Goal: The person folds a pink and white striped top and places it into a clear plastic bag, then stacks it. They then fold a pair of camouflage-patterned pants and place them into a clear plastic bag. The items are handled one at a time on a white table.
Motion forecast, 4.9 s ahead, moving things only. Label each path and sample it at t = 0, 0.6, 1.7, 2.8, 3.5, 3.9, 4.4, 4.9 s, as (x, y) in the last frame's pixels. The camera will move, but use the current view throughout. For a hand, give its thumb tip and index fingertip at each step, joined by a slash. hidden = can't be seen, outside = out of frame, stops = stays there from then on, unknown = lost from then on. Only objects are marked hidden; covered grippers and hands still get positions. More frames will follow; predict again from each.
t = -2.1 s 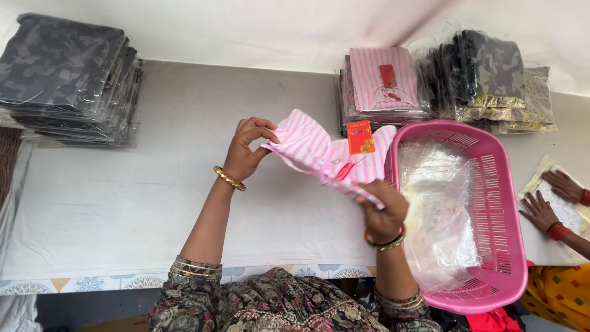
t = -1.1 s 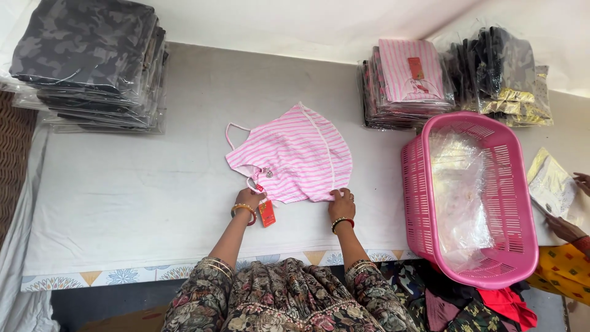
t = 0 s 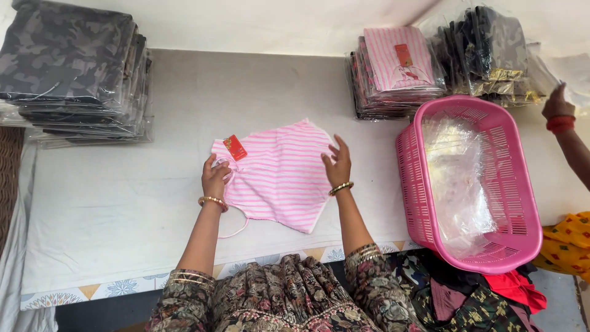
pink and white striped top: (277, 175) (278, 167) (280, 169) (281, 170) (277, 168) (278, 169) (275, 171) (263, 173)
left hand: (225, 167)/(216, 155) (231, 221)/(224, 190) (220, 166)/(216, 161) (242, 223)/(248, 201) (245, 212)/(244, 207) (244, 204)/(241, 204) (277, 208)/(283, 202) (299, 225)/(308, 206)
right hand: (322, 154)/(336, 135) (306, 223)/(302, 213) (308, 227)/(305, 215) (309, 226)/(307, 219) (316, 190)/(315, 187) (305, 182)/(304, 175) (298, 193)/(296, 181) (298, 136)/(291, 121)

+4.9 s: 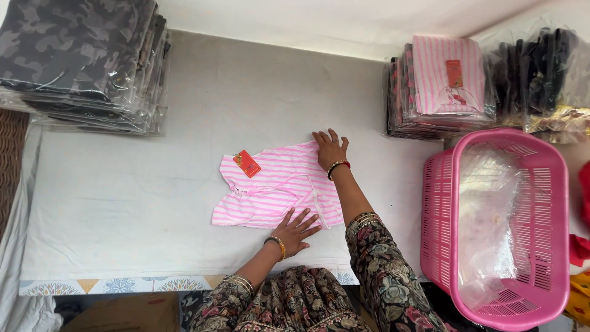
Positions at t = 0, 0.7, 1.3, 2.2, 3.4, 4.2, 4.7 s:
pink and white striped top: (278, 187) (286, 194) (287, 197) (288, 196) (275, 196) (272, 194) (277, 196)
left hand: (309, 245)/(321, 226) (305, 238)/(313, 227) (239, 172)/(229, 149) (316, 214)/(318, 192) (314, 226)/(315, 209) (305, 193)/(305, 181) (304, 201)/(322, 189)
right hand: (320, 150)/(314, 133) (323, 212)/(318, 205) (300, 208)/(307, 187) (346, 203)/(351, 192) (339, 204)/(349, 194) (304, 220)/(318, 194) (336, 214)/(344, 199)

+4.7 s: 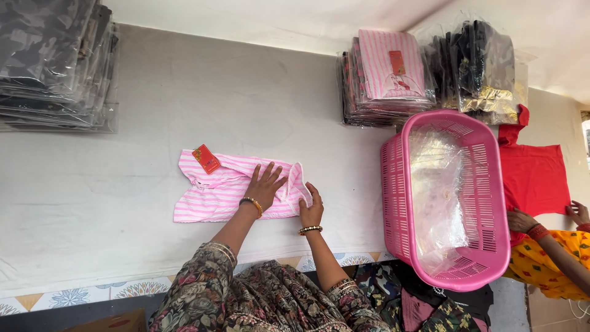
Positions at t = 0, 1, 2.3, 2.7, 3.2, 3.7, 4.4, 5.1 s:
pink and white striped top: (242, 188) (243, 190) (223, 189) (214, 187) (218, 161) (240, 200) stops
left hand: (269, 190)/(286, 176) (293, 197)/(294, 184) (217, 204)/(201, 192) (194, 204)/(183, 202) (195, 187)/(192, 183) (211, 213)/(214, 207) (210, 197)/(196, 182) (215, 209)/(197, 195)
right hand: (302, 199)/(308, 184) (302, 191)/(308, 182) (213, 172)/(210, 159) (197, 163)/(192, 153) (248, 153)/(249, 147) (284, 209)/(279, 204) (265, 182)/(272, 169) (265, 192)/(275, 178)

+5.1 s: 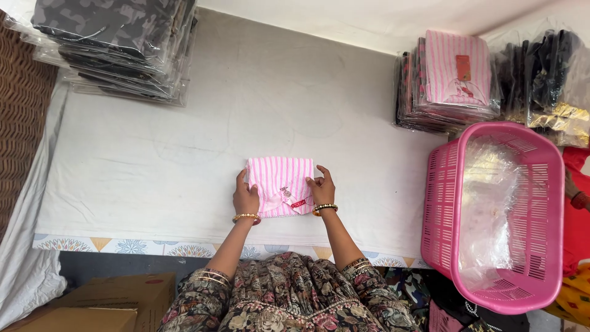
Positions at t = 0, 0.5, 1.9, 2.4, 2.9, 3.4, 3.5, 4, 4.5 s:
pink and white striped top: (280, 186) (283, 188) (297, 148) stops
left hand: (256, 187)/(241, 170) (258, 169)/(246, 155) (272, 163)/(264, 148) (273, 169)/(281, 150) (275, 173)/(290, 163) (296, 155)/(303, 150) (303, 158)/(308, 144) (304, 164)/(302, 141) (276, 124)/(270, 112)
right hand: (306, 178)/(317, 167) (305, 186)/(318, 171) (332, 168)/(337, 162) (322, 168)/(329, 157) (306, 166)/(311, 151) (313, 164)/(315, 153) (311, 165)/(316, 150) (311, 155)/(326, 141) (327, 130)/(331, 125)

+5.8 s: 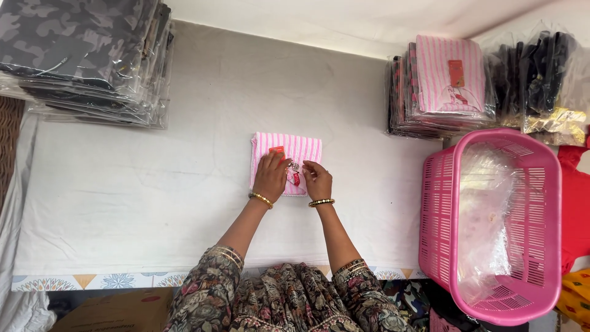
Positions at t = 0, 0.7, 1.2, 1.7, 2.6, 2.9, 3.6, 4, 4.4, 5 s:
left hand: (286, 171)/(290, 160) (284, 178)/(287, 158) (247, 142)/(248, 137) (257, 137)/(251, 128) (277, 155)/(277, 138) (289, 170)/(279, 141) (292, 170)/(282, 139) (269, 222)/(267, 196) (266, 225)/(265, 203) (269, 230)/(262, 210)
right hand: (304, 169)/(305, 161) (282, 188)/(290, 164) (324, 156)/(327, 151) (314, 143)/(319, 138) (296, 166)/(308, 147) (289, 167)/(300, 147) (290, 164)/(302, 143) (306, 220)/(315, 197) (395, 201)/(401, 194) (436, 210)/(438, 198)

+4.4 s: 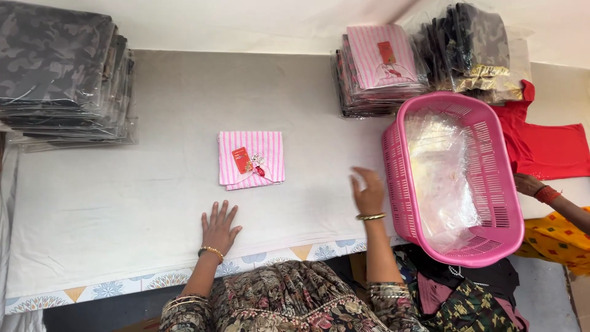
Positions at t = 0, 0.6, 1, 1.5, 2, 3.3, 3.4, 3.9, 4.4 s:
pink and white striped top: (251, 160) (251, 160) (251, 160) (251, 160) (251, 160) (246, 161) (246, 162) (292, 180) (290, 180)
clear plastic bag: hidden (430, 172) (428, 173) (433, 177) (339, 161) (192, 157) stops
left hand: (241, 227)/(237, 206) (247, 231)/(237, 214) (246, 234)/(235, 218) (245, 232)/(238, 215) (215, 198)/(221, 196) (188, 177)/(174, 157) (208, 185)/(197, 164) (268, 200)/(259, 183) (281, 196)/(270, 188)
right hand: (352, 177)/(354, 169) (403, 183)/(404, 172) (405, 179)/(404, 163) (410, 187)/(417, 178) (368, 162)/(368, 165) (262, 168)/(266, 166) (262, 170)/(267, 163) (309, 187)/(313, 179) (306, 184)/(310, 169)

